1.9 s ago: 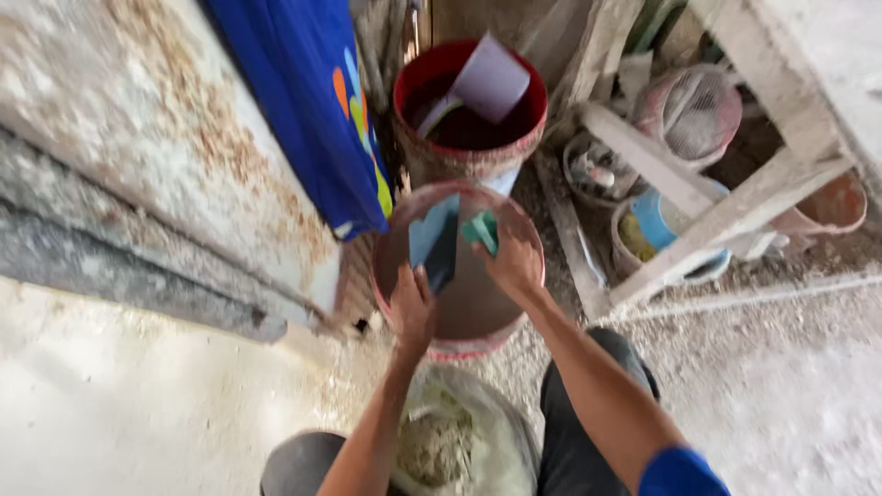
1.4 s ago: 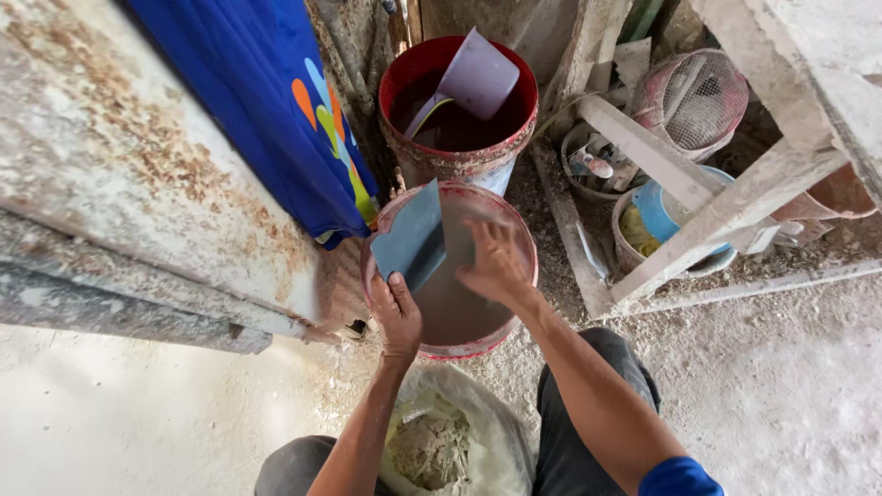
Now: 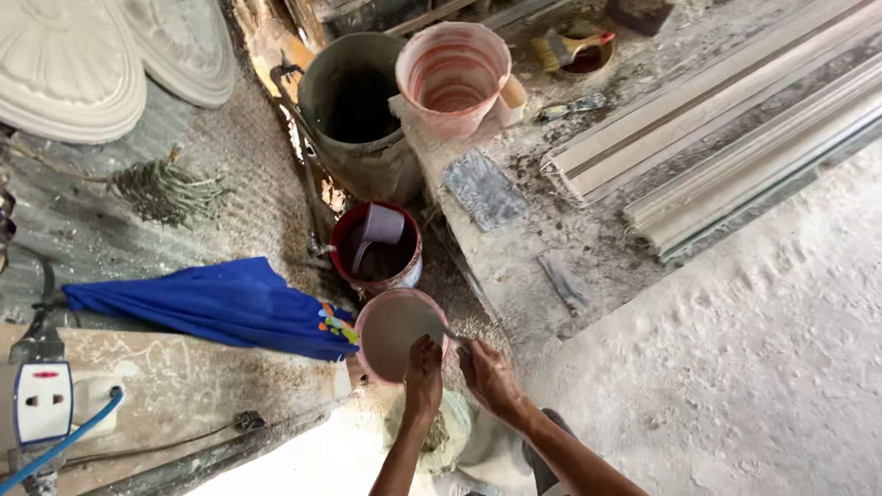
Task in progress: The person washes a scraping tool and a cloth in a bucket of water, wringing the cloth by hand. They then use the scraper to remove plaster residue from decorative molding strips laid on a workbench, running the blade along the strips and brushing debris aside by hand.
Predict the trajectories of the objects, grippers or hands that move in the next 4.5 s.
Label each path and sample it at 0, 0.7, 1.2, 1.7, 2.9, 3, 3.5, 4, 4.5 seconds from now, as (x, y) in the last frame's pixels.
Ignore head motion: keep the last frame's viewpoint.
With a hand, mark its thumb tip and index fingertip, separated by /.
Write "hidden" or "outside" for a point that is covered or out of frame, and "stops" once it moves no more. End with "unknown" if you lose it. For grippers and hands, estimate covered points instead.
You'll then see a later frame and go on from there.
wide dark scraper plate: (445, 331) (632, 77) (619, 35) (635, 22) (635, 22) (635, 22) hidden hidden hidden
green scrub brush: hidden hidden hidden hidden (423, 313) (423, 313) (423, 313) (407, 316) (394, 319)
narrow notched scraper: (561, 282) (561, 282) (561, 282) hidden (504, 305) (496, 302) (405, 375) (391, 346) (389, 333)
left hand: (432, 348)/(428, 336) (548, 212)/(535, 210) (515, 224)/(500, 225) (530, 294)/(503, 294) (516, 331)/(495, 319) (506, 341)/(489, 326) (412, 379)/(412, 369) (393, 341)/(390, 334) (372, 307)/(384, 312)
right hand: (464, 356)/(461, 347) (637, 121)/(643, 122) (637, 51)/(652, 38) (583, 179)/(584, 175) (506, 296)/(523, 272) (491, 299)/(505, 272) (431, 335)/(433, 327) (408, 321)/(416, 314) (381, 319)/(385, 315)

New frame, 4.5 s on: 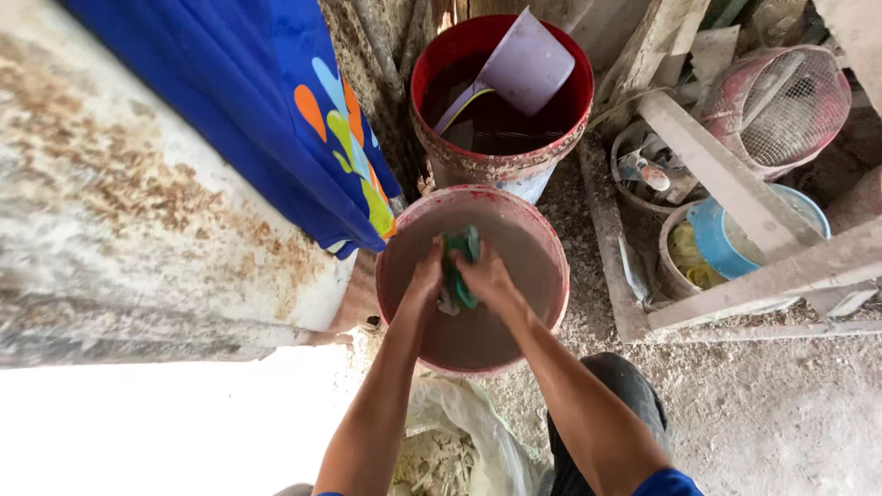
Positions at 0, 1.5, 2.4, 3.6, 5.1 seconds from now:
green scrub brush: (464, 265) (474, 277) (479, 265) (485, 244) (491, 255)
narrow notched scraper: (446, 282) (452, 303) (458, 285) (464, 292) (464, 296)
left hand: (438, 230)/(451, 250) (470, 265)/(471, 255) (467, 258)/(478, 248) (481, 290)/(487, 283) (482, 284)/(491, 249)
right hand: (445, 252)/(453, 252) (459, 256)/(476, 255) (468, 241)/(484, 251) (465, 242)/(488, 240) (477, 239)/(485, 258)

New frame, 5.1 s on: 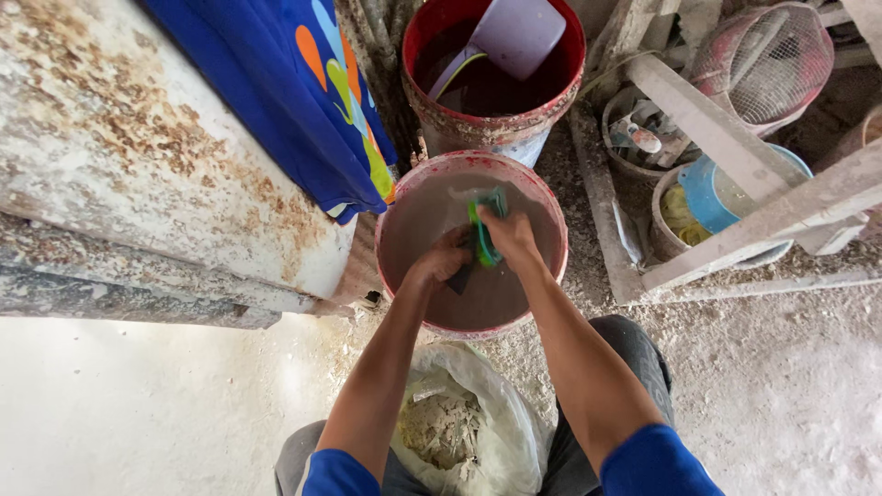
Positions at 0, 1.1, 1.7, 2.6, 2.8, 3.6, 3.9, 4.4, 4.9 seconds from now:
green scrub brush: (487, 225) (476, 241) (474, 234) (488, 230) (468, 246) (492, 206) (471, 246) (485, 234) (482, 231)
narrow notched scraper: (462, 266) (455, 265) (453, 275) (454, 252) (445, 242) (470, 261) (454, 225) (462, 252) (461, 260)
left hand: (479, 254)/(486, 219) (468, 237)/(468, 233) (464, 241)/(465, 225) (457, 209)/(461, 211) (443, 203)/(447, 204) (486, 264)/(488, 245) (466, 242)/(465, 225) (474, 245)/(479, 235) (476, 254)/(478, 227)
right hand: (473, 208)/(481, 229) (469, 220)/(491, 220) (465, 223)/(479, 229) (469, 211)/(482, 231) (454, 233)/(473, 257) (477, 197)/(501, 203) (455, 230)/(470, 234) (474, 211)/(480, 219) (472, 203)/(482, 215)

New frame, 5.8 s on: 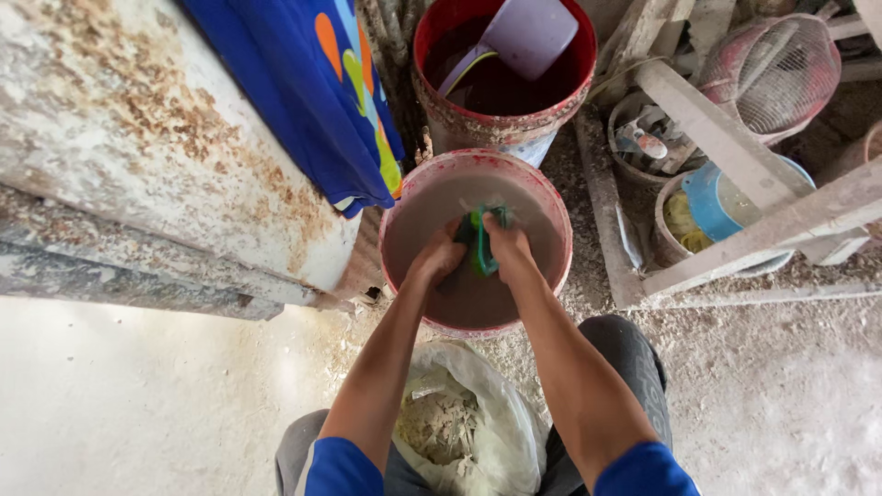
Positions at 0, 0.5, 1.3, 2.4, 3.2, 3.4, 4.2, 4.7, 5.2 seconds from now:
green scrub brush: (485, 237) (493, 251) (476, 230) (493, 270) (483, 227) (496, 226) (489, 232) (514, 261) (514, 261)
narrow notched scraper: (458, 254) (462, 249) (456, 262) (438, 239) (448, 265) (443, 266) (445, 224) (469, 211) (512, 158)
left hand: (467, 248)/(477, 216) (470, 236)/(478, 203) (453, 218)/(461, 224) (422, 203)/(432, 202) (467, 206)/(473, 235) (468, 218)/(468, 237) (465, 222)/(472, 229) (469, 241)/(459, 236) (438, 283)/(439, 298)
right hand: (481, 210)/(485, 227) (489, 201)/(500, 219) (458, 214)/(473, 218) (474, 259)/(504, 263) (471, 214)/(504, 210) (483, 208)/(515, 188) (468, 227)/(494, 225) (467, 214)/(474, 187) (508, 291)/(515, 291)

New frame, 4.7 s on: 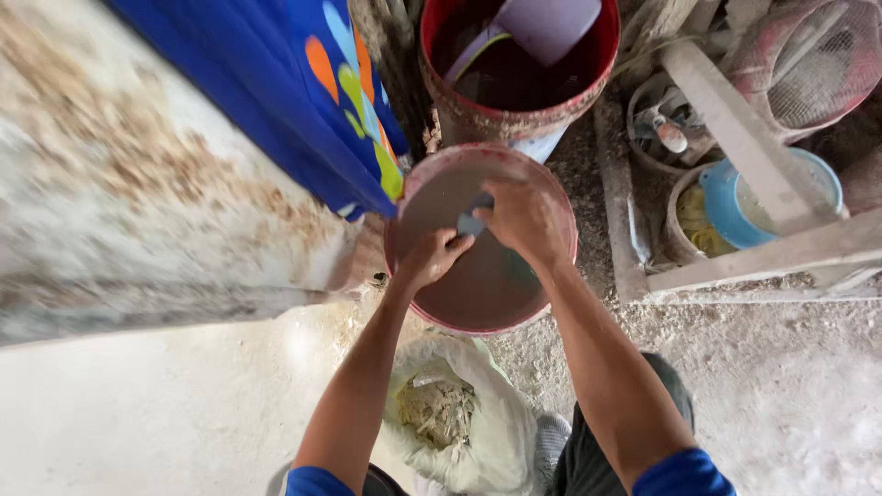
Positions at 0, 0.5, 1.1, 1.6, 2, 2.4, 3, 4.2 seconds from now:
narrow notched scraper: (473, 220) (511, 206) outside stops
blue cloth with colorful print: (269, 90) (269, 90) (269, 90) (381, 147) (421, 70) outside outside hidden
left hand: (475, 234)/(465, 227) (441, 279)/(442, 293) (317, 146)/(283, 173) (191, 323)/(468, 296) unknown
right hand: (474, 210)/(482, 181) (509, 297)/(517, 297) outside (509, 194)/(447, 123) (407, 51)/(396, 38) unknown

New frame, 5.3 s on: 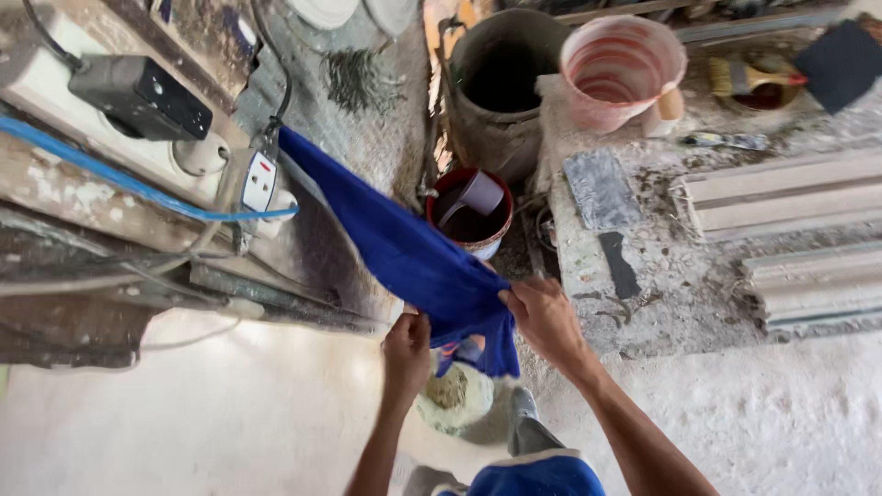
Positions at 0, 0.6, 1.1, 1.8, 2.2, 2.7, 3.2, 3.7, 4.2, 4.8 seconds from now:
blue cloth with colorful print: (420, 269) (397, 303) (421, 257) (431, 242) (436, 244) (387, 251) (390, 279) (392, 256) (373, 267) (368, 235)
left hand: (429, 316)/(429, 325) (444, 317)/(456, 324) (445, 250)/(455, 252) (429, 222)/(433, 217) (485, 239)/(486, 229) (434, 259)/(431, 246) (398, 238)/(395, 229) (401, 243)/(398, 235) (411, 285)/(408, 278) (418, 306)/(415, 297)
right hand: (502, 293)/(507, 293) (446, 365)/(444, 369) (451, 239)/(439, 246) (479, 255)/(435, 252) (491, 219)/(453, 222) (432, 233)/(402, 249) (420, 331)/(381, 358) (417, 327)/(383, 334) (394, 314)/(383, 317) (401, 256)/(423, 259)

